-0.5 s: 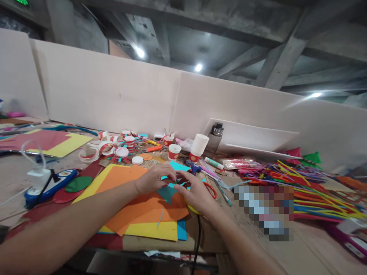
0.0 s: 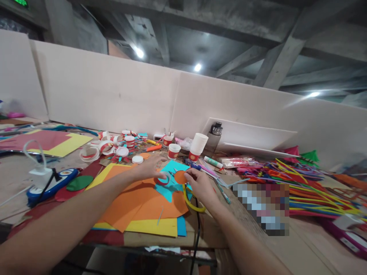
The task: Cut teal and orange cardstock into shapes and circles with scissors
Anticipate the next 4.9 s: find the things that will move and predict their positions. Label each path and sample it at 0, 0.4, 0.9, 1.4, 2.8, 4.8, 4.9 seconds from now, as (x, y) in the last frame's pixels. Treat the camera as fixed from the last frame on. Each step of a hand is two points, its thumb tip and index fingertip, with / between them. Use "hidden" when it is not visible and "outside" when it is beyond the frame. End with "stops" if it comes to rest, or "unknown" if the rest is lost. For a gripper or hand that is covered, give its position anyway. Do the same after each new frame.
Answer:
yellow-handled scissors: (186, 191) (186, 191) (186, 191) (185, 184) (190, 172) hidden hidden
paper cup ring with teal disc: (163, 178) (165, 178) (169, 169) (165, 158) (162, 167) (159, 171) (159, 171)
orange and green cardstock circle: (181, 177) (181, 173) (182, 168) (169, 190) stops
left hand: (166, 178)/(169, 164) (162, 184)/(166, 175) (168, 178)/(172, 167) (166, 162)/(166, 161) (163, 174)/(160, 168) (155, 160)/(152, 162) (157, 161)/(152, 166)
right hand: (185, 173)/(183, 177) (183, 174)/(182, 166) (181, 173)/(183, 162) (177, 185)/(179, 175) (196, 181)/(193, 163) unknown

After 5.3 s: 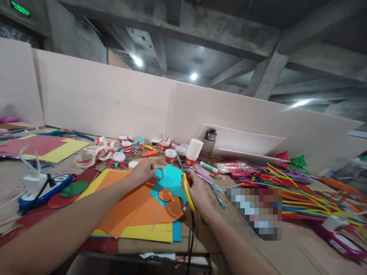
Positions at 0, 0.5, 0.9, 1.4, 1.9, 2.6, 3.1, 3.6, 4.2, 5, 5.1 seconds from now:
yellow-handled scissors: (184, 176) (179, 170) (187, 167) (190, 167) (180, 172) stops
paper cup ring with teal disc: (159, 173) (171, 170) (180, 174) (171, 158) (166, 154) (166, 156) (164, 154) stops
left hand: (154, 169)/(153, 171) (168, 172)/(167, 173) (178, 169)/(181, 166) (170, 166)/(171, 151) (165, 163)/(164, 146) (166, 165)/(164, 147) (164, 161)/(165, 148) (160, 157)/(163, 146) (160, 158)/(165, 150) (156, 151)/(164, 149) (157, 152)/(165, 150)
right hand: (182, 180)/(182, 171) (180, 175)/(179, 166) (181, 171)/(183, 162) (184, 169)/(187, 160) (177, 177)/(178, 168) (179, 177)/(177, 170) (179, 178)/(177, 170) (180, 178)/(178, 169) stops

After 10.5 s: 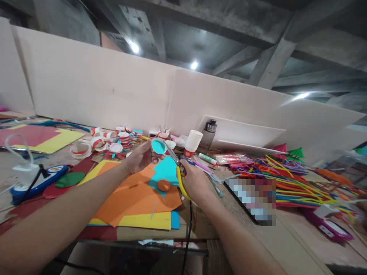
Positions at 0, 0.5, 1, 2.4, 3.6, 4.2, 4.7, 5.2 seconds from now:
left hand: (152, 140)/(161, 146) (155, 143)/(163, 148) (152, 140)/(159, 150) (151, 137)/(162, 148) (151, 137)/(162, 149) (152, 139)/(163, 153) (151, 138)/(162, 147) (155, 141)/(163, 152)

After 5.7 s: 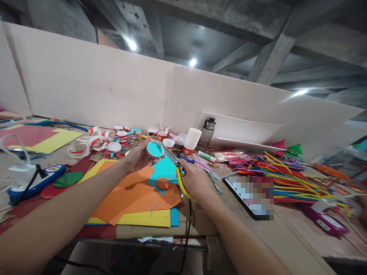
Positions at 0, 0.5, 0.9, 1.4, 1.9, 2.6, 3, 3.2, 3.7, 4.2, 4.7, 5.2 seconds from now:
yellow-handled scissors: (178, 164) (178, 165) (177, 166) (183, 162) (184, 166) (178, 169) (194, 179) stops
paper cup ring with teal disc: (155, 150) (154, 151) (153, 152) (163, 152) (163, 152) (159, 146) (152, 142) (152, 142) (160, 154) (164, 156) (156, 148) (154, 150)
orange and green cardstock circle: (163, 183) (163, 183) (163, 183) (163, 183) (163, 183) (163, 183) (163, 182) (160, 176) (165, 154) (164, 155) (155, 147) (154, 149)
left hand: (151, 137)/(160, 149) (151, 138)/(159, 152) (152, 139)/(159, 155) (160, 150)/(164, 142) (162, 157)/(164, 144) (153, 143)/(160, 144) (148, 139)/(151, 135) (149, 140)/(152, 138) (159, 150)/(166, 148) (165, 157)/(169, 153) (158, 148)/(160, 144) (152, 144)/(157, 144)
right hand: (182, 172)/(178, 164) (181, 172)/(178, 164) (182, 173)/(177, 165) (183, 167)/(182, 163) (186, 173)/(187, 165) (177, 171)/(175, 170) (159, 191)/(163, 179) (165, 179)/(166, 183) (171, 152)/(171, 152) (169, 154)/(172, 150) (171, 151)/(171, 154) (164, 151)/(165, 149)

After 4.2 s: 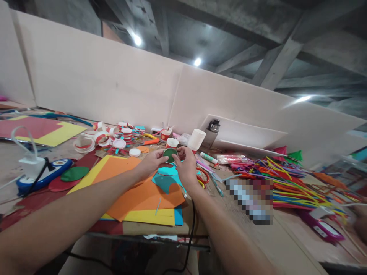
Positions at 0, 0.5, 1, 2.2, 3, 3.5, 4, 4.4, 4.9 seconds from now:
paper cup ring with teal disc: (170, 156) (162, 148) (160, 150) (134, 131) (165, 148) (165, 150) (165, 150) stops
orange and green cardstock circle: (170, 155) (162, 147) (160, 148) (134, 129) (166, 148) hidden hidden hidden hidden
white paper cup base: (135, 152) (135, 152) (135, 152) hidden (170, 148) (170, 150) (169, 150) (169, 150) (172, 154)
left hand: (171, 158)/(174, 153) (164, 148)/(166, 144) (158, 144)/(162, 144) (130, 127)/(132, 126) (164, 146)/(168, 139) (166, 150)/(169, 140) (164, 149)/(170, 142) (164, 150)/(170, 142) (167, 151)/(172, 151)

